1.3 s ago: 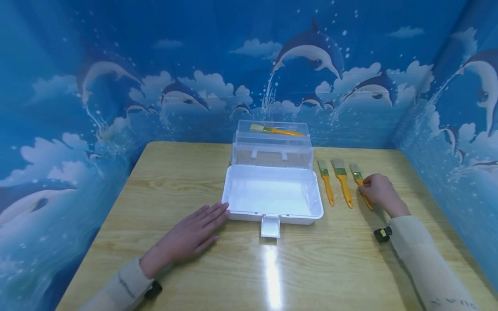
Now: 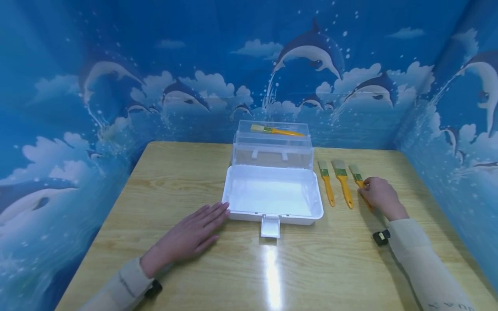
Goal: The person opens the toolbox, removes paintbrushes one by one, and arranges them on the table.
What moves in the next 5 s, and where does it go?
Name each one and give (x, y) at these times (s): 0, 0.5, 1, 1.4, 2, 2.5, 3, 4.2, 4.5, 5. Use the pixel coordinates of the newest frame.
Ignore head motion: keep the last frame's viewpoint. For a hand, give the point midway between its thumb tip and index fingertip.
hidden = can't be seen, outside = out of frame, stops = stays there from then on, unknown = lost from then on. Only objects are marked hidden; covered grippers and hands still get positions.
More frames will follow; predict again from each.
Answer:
right hand: (363, 187) (364, 191) (355, 199) (339, 186) (317, 147) (298, 139) (288, 129) (279, 132) stops

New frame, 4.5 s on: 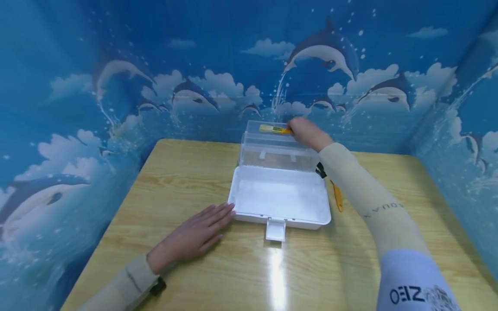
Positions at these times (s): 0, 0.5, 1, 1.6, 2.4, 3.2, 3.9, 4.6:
small orange-handled paintbrush: (284, 130) (286, 129) (293, 127) (300, 129) (311, 141) (319, 154) (322, 160) (328, 163)
right hand: (288, 133) (288, 132) (294, 130) (303, 132) (317, 146) (325, 159) (327, 165) (333, 169)

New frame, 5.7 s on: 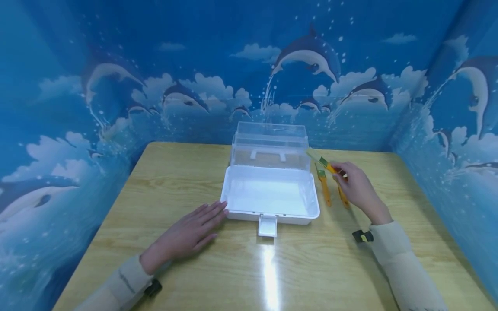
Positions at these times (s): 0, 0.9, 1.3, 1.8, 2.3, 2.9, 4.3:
small orange-handled paintbrush: (330, 168) (343, 178) (348, 178) (358, 180) (364, 181) (372, 183) (374, 186)
right hand: (332, 170) (347, 183) (351, 184) (359, 184) (367, 186) (374, 187) (375, 195)

